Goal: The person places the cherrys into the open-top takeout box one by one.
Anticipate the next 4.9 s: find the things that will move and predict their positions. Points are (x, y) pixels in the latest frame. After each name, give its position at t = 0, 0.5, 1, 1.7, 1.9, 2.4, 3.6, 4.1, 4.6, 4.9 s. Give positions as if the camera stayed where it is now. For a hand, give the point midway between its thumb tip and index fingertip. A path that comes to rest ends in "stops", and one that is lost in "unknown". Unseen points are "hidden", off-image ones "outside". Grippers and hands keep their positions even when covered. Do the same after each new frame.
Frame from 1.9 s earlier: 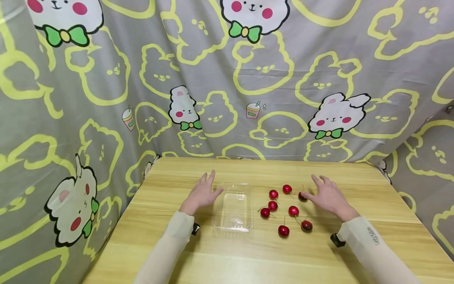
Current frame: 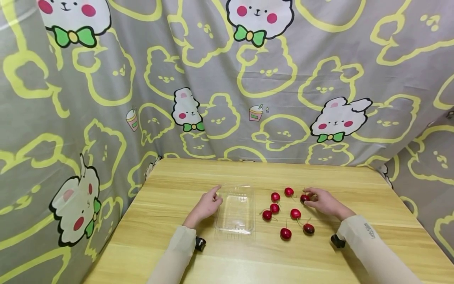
dark red cherry: (304, 199) (306, 198) (307, 194) (294, 190) (290, 189) (284, 189) (268, 188) (260, 188) (249, 192) (245, 194)
right hand: (305, 198) (305, 200) (306, 197) (294, 192) (290, 192) (283, 192) (266, 190) (258, 189) (247, 194) (243, 196)

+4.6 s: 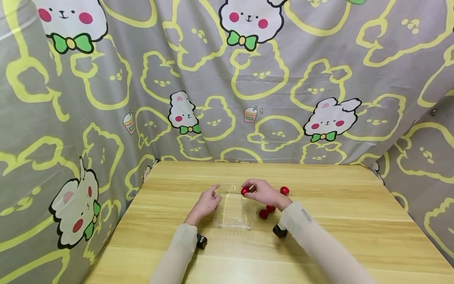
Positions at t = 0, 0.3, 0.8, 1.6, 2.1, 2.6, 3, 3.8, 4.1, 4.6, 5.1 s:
dark red cherry: (245, 191) (241, 193) (237, 193) (232, 196) (232, 196) (230, 196) (230, 195) (228, 193) stops
right hand: (243, 193) (239, 195) (235, 194) (230, 198) (229, 199) (229, 198) (229, 197) (229, 196) stops

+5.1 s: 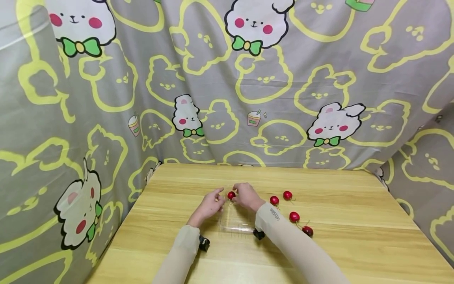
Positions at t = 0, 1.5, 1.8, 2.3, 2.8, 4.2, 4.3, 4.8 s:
dark red cherry: (308, 231) (308, 231) (308, 231) (308, 231) (308, 232) (307, 223) (307, 222) (303, 211)
right hand: (233, 196) (274, 203) (288, 210) (304, 228) (308, 237) (307, 225) (307, 224) (303, 215)

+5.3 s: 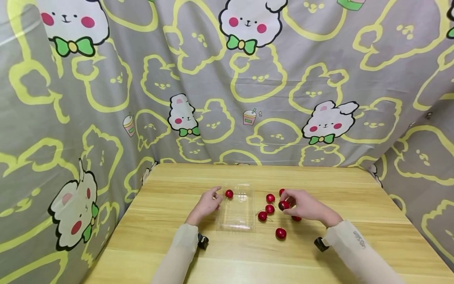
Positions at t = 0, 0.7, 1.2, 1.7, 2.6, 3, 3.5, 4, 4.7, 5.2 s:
dark red cherry: (284, 205) (269, 200) (259, 199) (252, 198) (240, 203) (238, 202) (237, 202) stops
right hand: (284, 209) (267, 202) (257, 202) (248, 201) (239, 204) (236, 204) (234, 204) stops

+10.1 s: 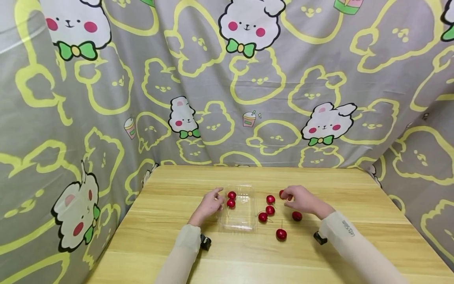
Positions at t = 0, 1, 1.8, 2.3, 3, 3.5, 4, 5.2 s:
red cherry: (297, 215) (299, 213) (286, 199) (280, 196) (272, 194) (265, 195) (256, 197) (238, 212)
right hand: (285, 203) (298, 217) (283, 202) (277, 199) (271, 198) (262, 197) (255, 200) (236, 215)

